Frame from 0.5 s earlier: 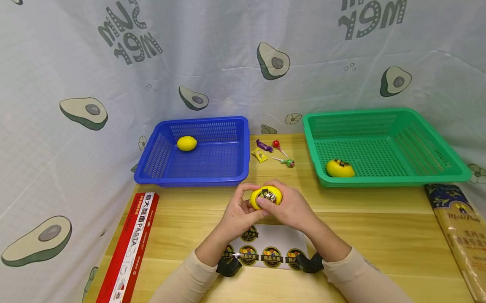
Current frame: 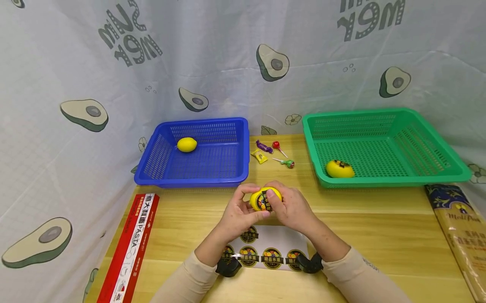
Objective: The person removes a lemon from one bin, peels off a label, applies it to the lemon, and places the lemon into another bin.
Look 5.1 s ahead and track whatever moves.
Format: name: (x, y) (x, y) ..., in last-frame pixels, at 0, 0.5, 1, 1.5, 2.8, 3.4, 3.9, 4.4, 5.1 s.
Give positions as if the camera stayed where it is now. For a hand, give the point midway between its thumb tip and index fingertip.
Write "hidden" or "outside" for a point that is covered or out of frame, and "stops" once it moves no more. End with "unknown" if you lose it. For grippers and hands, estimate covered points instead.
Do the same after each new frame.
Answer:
yellow lemon: (266, 199) (264, 201) (263, 202) (265, 204) (333, 149) (329, 151) (324, 145) stops
left hand: (274, 203) (275, 203) (276, 206) (280, 206) (345, 149) (342, 147) (329, 170) (270, 157) (199, 134)
right hand: (274, 193) (282, 189) (342, 192) (396, 179) (396, 177) (396, 177) (395, 177) (318, 182) (248, 162)

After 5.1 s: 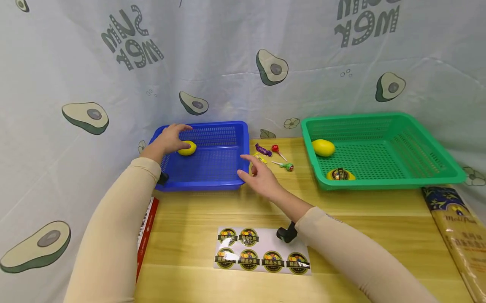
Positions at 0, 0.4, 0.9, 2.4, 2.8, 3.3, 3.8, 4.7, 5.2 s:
yellow lemon: (187, 148) (187, 148) (189, 147) (190, 127) (186, 165) (218, 209) (253, 211) (270, 203) (268, 197)
white sheet of round stickers: (262, 250) (262, 250) (262, 250) (262, 250) (262, 250) (262, 250) (262, 250) (272, 249) (278, 247)
left hand: (199, 137) (197, 140) (198, 147) (201, 125) (197, 162) (229, 208) (264, 211) (282, 204) (280, 198)
right hand: (249, 165) (247, 167) (246, 167) (246, 166) (246, 165) (257, 159) (290, 198) (292, 240) (291, 238)

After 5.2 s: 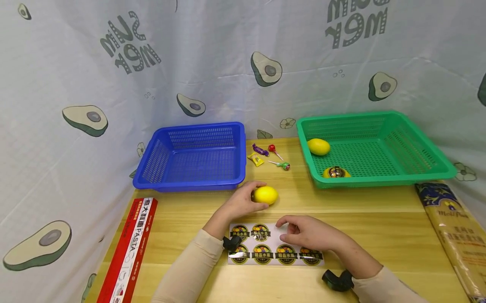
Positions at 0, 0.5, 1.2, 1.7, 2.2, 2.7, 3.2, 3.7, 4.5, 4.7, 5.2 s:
round black and gold sticker: (260, 232) (260, 232) (260, 232) (260, 232) (260, 232) (258, 226) (259, 221) (263, 203) (268, 199) stops
left hand: (277, 196) (279, 199) (280, 200) (275, 201) (261, 237) (262, 237) (269, 226) (270, 215) (274, 208) stops
right hand: (287, 235) (278, 232) (274, 234) (274, 235) (274, 231) (274, 231) (277, 224) (282, 209) (279, 195) stops

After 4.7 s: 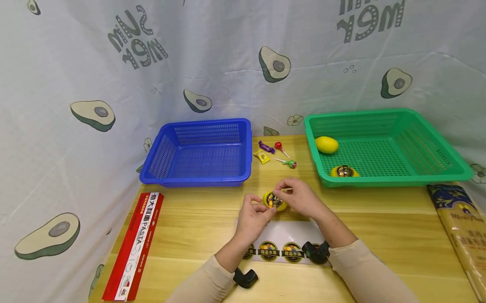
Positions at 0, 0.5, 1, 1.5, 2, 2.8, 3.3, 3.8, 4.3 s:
yellow lemon: (275, 200) (275, 201) (275, 201) (276, 198) (280, 184) (280, 189) (267, 197) (269, 198) (276, 198)
round black and gold sticker: (274, 200) (275, 201) (274, 201) (274, 198) (281, 184) (280, 189) (265, 203) (269, 205) (277, 197)
left hand: (278, 206) (278, 205) (277, 205) (277, 198) (285, 182) (284, 185) (287, 198) (272, 193) (279, 186)
right hand: (284, 193) (284, 194) (283, 194) (285, 189) (289, 178) (292, 179) (283, 189) stops

